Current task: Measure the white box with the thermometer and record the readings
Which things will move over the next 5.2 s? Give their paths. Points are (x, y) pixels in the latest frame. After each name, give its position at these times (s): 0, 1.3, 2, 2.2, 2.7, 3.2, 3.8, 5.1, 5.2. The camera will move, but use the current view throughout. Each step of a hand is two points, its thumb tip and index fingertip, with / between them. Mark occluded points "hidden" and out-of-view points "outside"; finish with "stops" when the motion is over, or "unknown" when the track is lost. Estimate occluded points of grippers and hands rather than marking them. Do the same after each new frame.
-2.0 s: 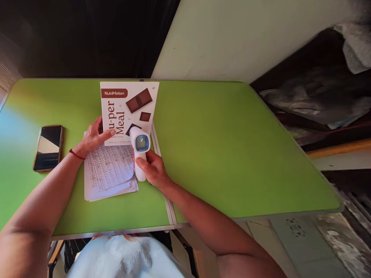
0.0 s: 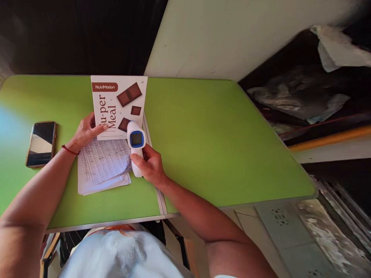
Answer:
white NutriMotion Super Meal box: (118, 107) hidden (101, 93) stops
white and blue infrared thermometer: (136, 148) (155, 132) (155, 137) stops
black pen: hidden (141, 157) (146, 156) (153, 154) (158, 154) (160, 158) stops
right hand: (128, 154)/(132, 154) (150, 137)/(157, 132) (141, 157)/(142, 151) (148, 149)/(141, 141) (146, 147)/(138, 147) (135, 156)/(138, 158) stops

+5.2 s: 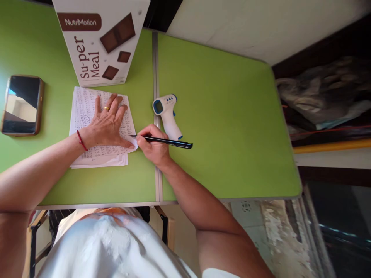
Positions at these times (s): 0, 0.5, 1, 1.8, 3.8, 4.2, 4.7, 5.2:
white NutriMotion Super Meal box: (103, 37) (103, 37) (103, 37) (103, 37) (100, 38) (116, 68) (118, 70) (121, 72)
white and blue infrared thermometer: (168, 115) (168, 115) (168, 115) (168, 115) hidden (142, 130) (144, 124) (135, 126)
black pen: (162, 141) (162, 142) (163, 141) (163, 140) (137, 139) stops
left hand: (131, 147)/(130, 110) (131, 147)/(129, 110) (131, 147)/(129, 110) (132, 148)/(130, 110) (83, 68)/(87, 64) (99, 84)/(96, 79) (101, 88)/(96, 80) (103, 91)/(101, 80)

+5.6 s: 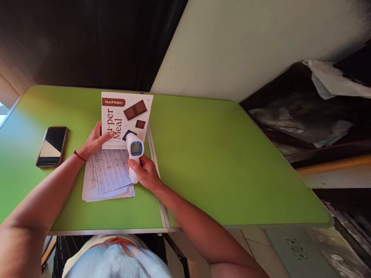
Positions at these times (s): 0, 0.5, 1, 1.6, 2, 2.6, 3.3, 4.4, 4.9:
white NutriMotion Super Meal box: (126, 120) (126, 121) (126, 121) (127, 120) (126, 120) (127, 120) (123, 117) hidden (113, 108)
white and blue infrared thermometer: (134, 156) (135, 156) (135, 157) (135, 156) (136, 157) (136, 157) (145, 154) (158, 143) (159, 146)
right hand: (127, 160)/(127, 161) (127, 160)/(129, 163) (127, 160)/(129, 164) (127, 160)/(130, 164) (127, 160)/(129, 164) (127, 161)/(129, 163) (138, 158)/(138, 160) (154, 149)/(159, 143) (138, 160)/(141, 156)

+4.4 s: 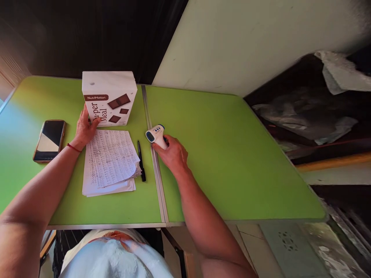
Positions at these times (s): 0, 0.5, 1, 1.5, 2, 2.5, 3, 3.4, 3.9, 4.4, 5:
black pen: (141, 161) (141, 161) (151, 153) (169, 164) (161, 161) (167, 161) (163, 164) (163, 163) (163, 163) stops
right hand: (154, 144)/(159, 138) (138, 155)/(140, 151) (148, 151)/(140, 142) (151, 151)/(150, 149) (141, 152)/(134, 155) (141, 159)/(143, 161) (138, 162)/(139, 163) (138, 163)/(140, 164) (139, 162)/(141, 164) stops

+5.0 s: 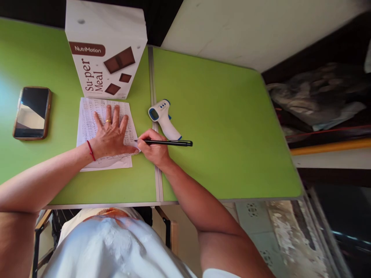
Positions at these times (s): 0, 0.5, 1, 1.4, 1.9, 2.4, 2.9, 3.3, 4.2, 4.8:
white NutriMotion Super Meal box: (107, 57) (107, 57) (107, 57) (107, 57) (105, 60) (119, 72) (134, 83) stops
white and blue infrared thermometer: (163, 119) (163, 119) (163, 119) (163, 119) (163, 119) (162, 116) (161, 127) (148, 131) stops
black pen: (164, 142) (163, 143) (166, 143) (150, 144) (142, 163) stops
left hand: (137, 150)/(128, 117) (138, 150)/(127, 117) (137, 151)/(127, 117) (105, 91)/(103, 85) (101, 83)/(85, 61) unknown
right hand: (137, 141)/(140, 143) (137, 141)/(140, 143) (142, 134)/(141, 136) (146, 132)/(135, 124) (150, 129)/(138, 122) (156, 125)/(162, 116) (141, 139)/(138, 138) (135, 138)/(135, 142) (133, 137)/(132, 138) (133, 137)/(131, 137)

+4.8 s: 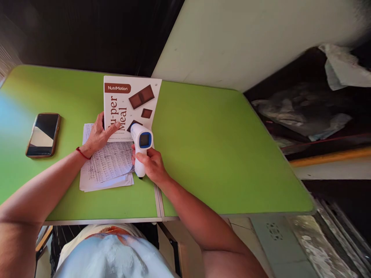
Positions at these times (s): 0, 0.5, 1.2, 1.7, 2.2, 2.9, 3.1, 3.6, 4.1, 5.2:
white NutriMotion Super Meal box: (130, 109) (131, 109) (132, 107) (121, 95) (115, 94) (107, 93) stops
white and blue infrared thermometer: (141, 149) (141, 149) (144, 147) (151, 139) (159, 133) (159, 134) stops
black pen: (140, 178) (140, 178) (140, 178) (140, 178) (140, 178) (140, 178) (140, 178) (144, 159) (155, 157) (146, 161)
left hand: (118, 124)/(113, 115) (119, 125)/(112, 115) (120, 123)/(112, 114) (111, 119)/(98, 98) unknown
right hand: (133, 153)/(132, 153) (132, 154)/(132, 154) (136, 152)/(135, 152) (144, 143)/(146, 138) (155, 141)/(160, 132) (155, 140)/(162, 131) (145, 147)/(149, 146) (143, 154)/(139, 146) (148, 147)/(142, 146) (130, 159)/(131, 161)

